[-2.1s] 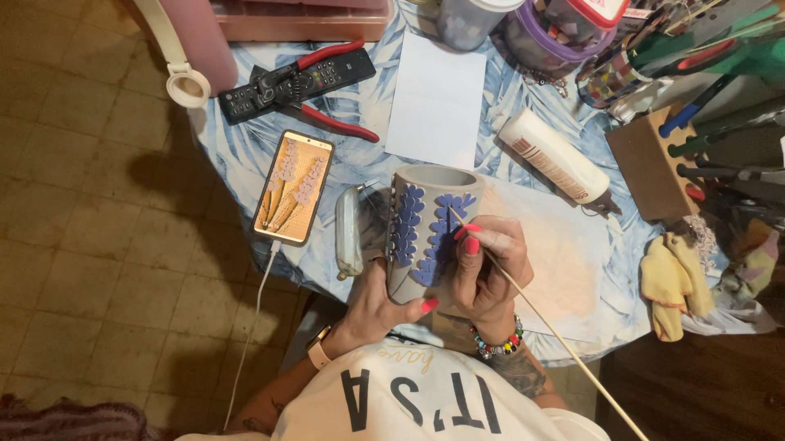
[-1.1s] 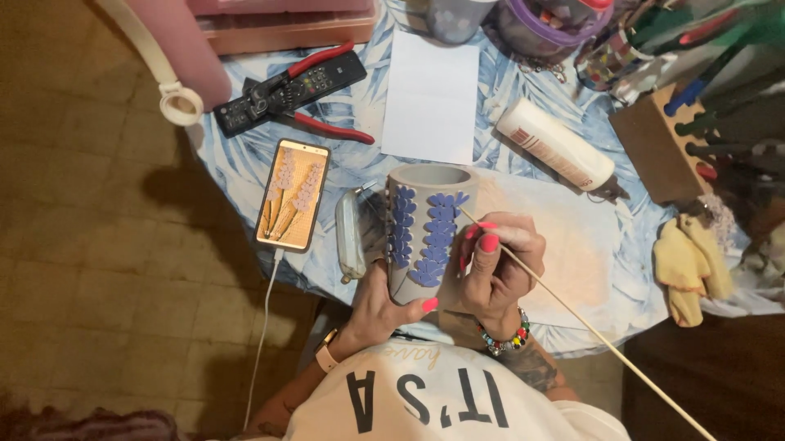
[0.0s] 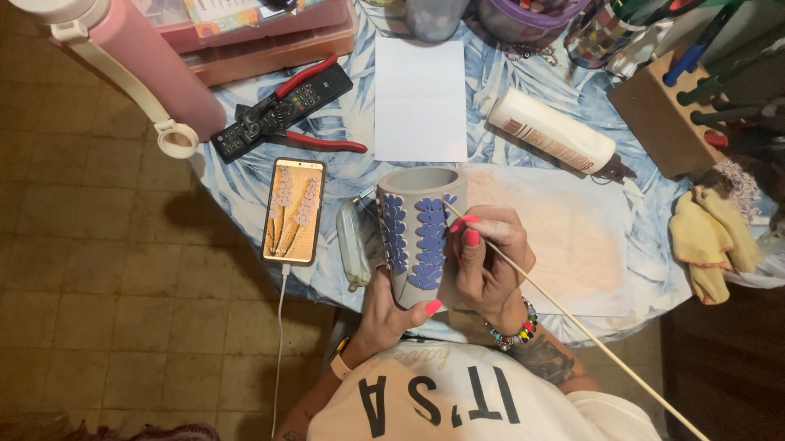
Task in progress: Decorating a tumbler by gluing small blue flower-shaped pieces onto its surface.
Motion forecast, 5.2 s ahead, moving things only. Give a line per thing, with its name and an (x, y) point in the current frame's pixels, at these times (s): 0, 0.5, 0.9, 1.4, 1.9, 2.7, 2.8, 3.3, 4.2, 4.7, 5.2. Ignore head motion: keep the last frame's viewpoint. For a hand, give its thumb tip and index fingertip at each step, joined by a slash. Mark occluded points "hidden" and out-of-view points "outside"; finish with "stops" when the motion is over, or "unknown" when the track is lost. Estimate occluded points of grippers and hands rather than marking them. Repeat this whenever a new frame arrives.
long wooden skewer: (574, 322) (571, 320) (571, 321) (599, 317) (604, 315) (603, 321) (603, 322) (604, 322) (617, 310) stops
right hand: (473, 232)/(468, 225) (465, 231)/(463, 225) (466, 233)/(463, 226) (490, 227)/(481, 218) (491, 223)/(484, 219) (489, 224)/(481, 221) (487, 224)/(480, 221) (482, 225)/(477, 221) (497, 223)/(490, 223) (493, 224)/(486, 223) (488, 227)/(482, 229)

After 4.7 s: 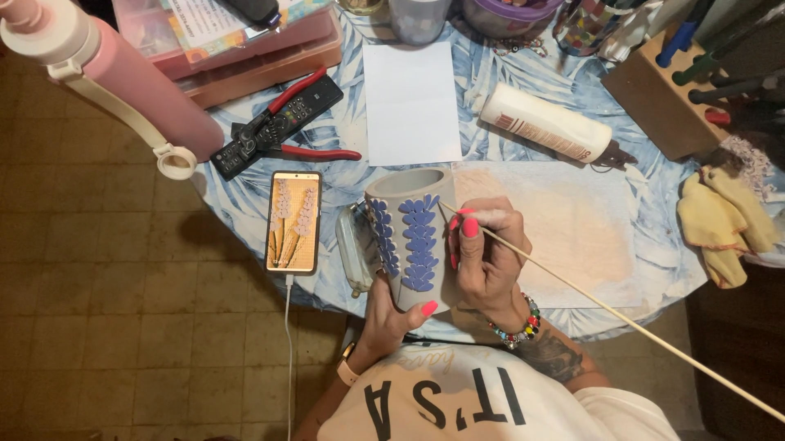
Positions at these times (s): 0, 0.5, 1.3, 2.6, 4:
gray tumbler with blue flowers: (408, 236) (409, 237) (409, 237) (419, 244) (421, 263)
long wooden skewer: (602, 305) (604, 302) (601, 309) (667, 319) (710, 322)
left hand: (432, 308)/(394, 259) (429, 310)/(401, 266) (427, 310)/(399, 266) (437, 309)/(410, 265) (461, 329)/(424, 279)
right hand: (477, 222)/(471, 222) (470, 225)/(466, 227) (471, 225)/(469, 227) (543, 253)/(524, 243) (509, 260)/(493, 251)

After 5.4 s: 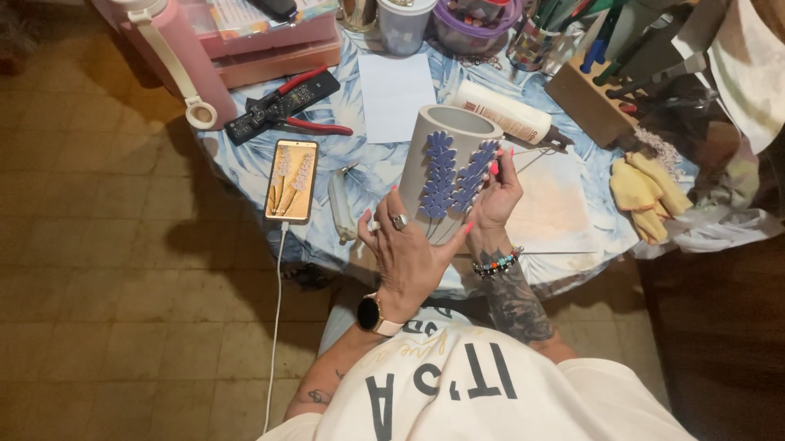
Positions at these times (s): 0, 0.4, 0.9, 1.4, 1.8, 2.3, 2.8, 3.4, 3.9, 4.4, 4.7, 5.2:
gray tumbler with blue flowers: (448, 172) (444, 173) (418, 180) (412, 185) (408, 184) (405, 184) stops
long wooden skewer: (527, 163) (540, 153) (539, 160) (560, 136) (528, 152) (533, 157) (537, 158) (545, 156) (553, 152) (561, 160) (560, 160) (559, 167)
left hand: (475, 229)/(396, 187) (469, 237)/(403, 189) (439, 234)/(401, 206) (429, 237)/(405, 213) (428, 243)/(393, 213) (426, 236)/(390, 204) (423, 234)/(392, 203) (419, 235)/(391, 204) (420, 233)/(391, 201) (416, 238)/(393, 203) stops
right hand: (512, 157)/(498, 157) (524, 150)/(513, 158) (518, 157)/(504, 165) (480, 142)/(467, 147) (447, 137)/(438, 141) (442, 137)/(435, 138) (438, 131)/(433, 134) (436, 137)/(431, 140) (439, 130)/(432, 138) stops

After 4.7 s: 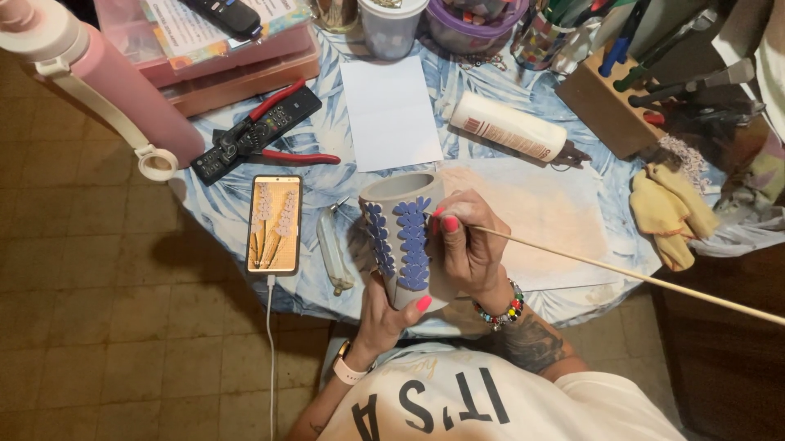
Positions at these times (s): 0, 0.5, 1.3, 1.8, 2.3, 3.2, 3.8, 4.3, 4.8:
long wooden skewer: (607, 267) (607, 277) (608, 288) (609, 283) (605, 271) (589, 277) (594, 283) (592, 272) (588, 278)
left hand: (422, 302)/(393, 253) (419, 303)/(391, 255) (424, 300)/(393, 248) (424, 302)/(393, 246) (426, 302)/(392, 250) (428, 308)/(396, 268) stops

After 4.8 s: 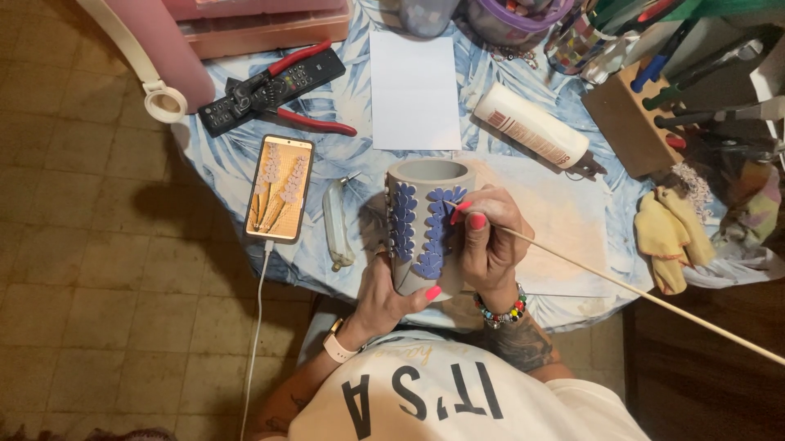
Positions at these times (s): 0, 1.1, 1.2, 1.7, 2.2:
gray tumbler with blue flowers: (426, 225) (432, 229) (435, 236) stops
long wooden skewer: (617, 282) (679, 306) (671, 312) (665, 306) (655, 184)
left hand: (433, 292)/(399, 251) (454, 294)/(409, 240) (455, 291)/(409, 239) (458, 295)/(414, 243) (435, 298)/(406, 244)
right hand: (478, 214)/(465, 212) (563, 286)/(535, 286) (550, 299)/(525, 302) (523, 309)/(502, 314) (616, 274)/(611, 300)

